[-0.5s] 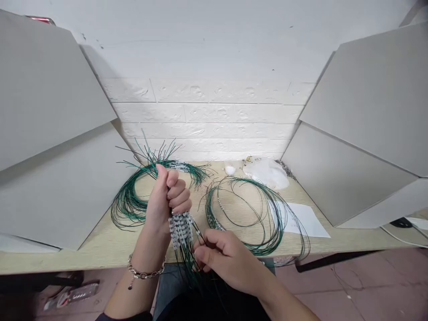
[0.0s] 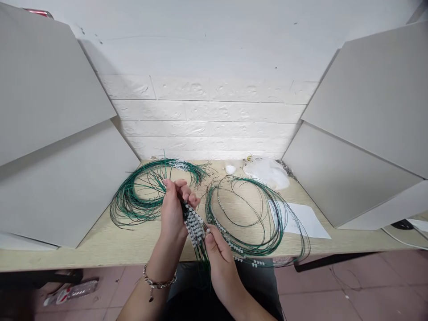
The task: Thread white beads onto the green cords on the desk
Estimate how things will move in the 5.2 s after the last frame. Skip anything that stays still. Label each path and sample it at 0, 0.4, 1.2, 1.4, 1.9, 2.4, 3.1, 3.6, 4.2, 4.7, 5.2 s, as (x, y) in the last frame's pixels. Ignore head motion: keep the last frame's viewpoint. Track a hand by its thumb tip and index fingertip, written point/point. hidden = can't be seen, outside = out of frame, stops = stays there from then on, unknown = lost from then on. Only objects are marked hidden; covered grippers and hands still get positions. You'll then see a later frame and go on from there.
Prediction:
bundle of green cords with white beads: (194, 226) (195, 229) (194, 230) (194, 230) (193, 230) (195, 230) (203, 225) (195, 206) (202, 196) (197, 194) (186, 193)
left hand: (166, 178)/(183, 183) (168, 189)/(180, 187) (179, 188)/(183, 185) (177, 187)/(182, 185) (180, 185)/(195, 180) (180, 185)/(196, 179) (185, 185)/(200, 179) (185, 167)/(193, 167) (198, 169)/(209, 168) (194, 166)/(200, 178) (179, 165)/(176, 179)
right hand: (207, 233)/(197, 241) (207, 230)/(197, 239) (208, 231)/(198, 240) (208, 230)/(199, 241) (206, 233)/(200, 243) (198, 218)/(193, 204) (214, 205)/(203, 207) (199, 221)/(194, 232) (203, 211)/(203, 222) (200, 209)/(200, 222) (218, 228)/(211, 223)

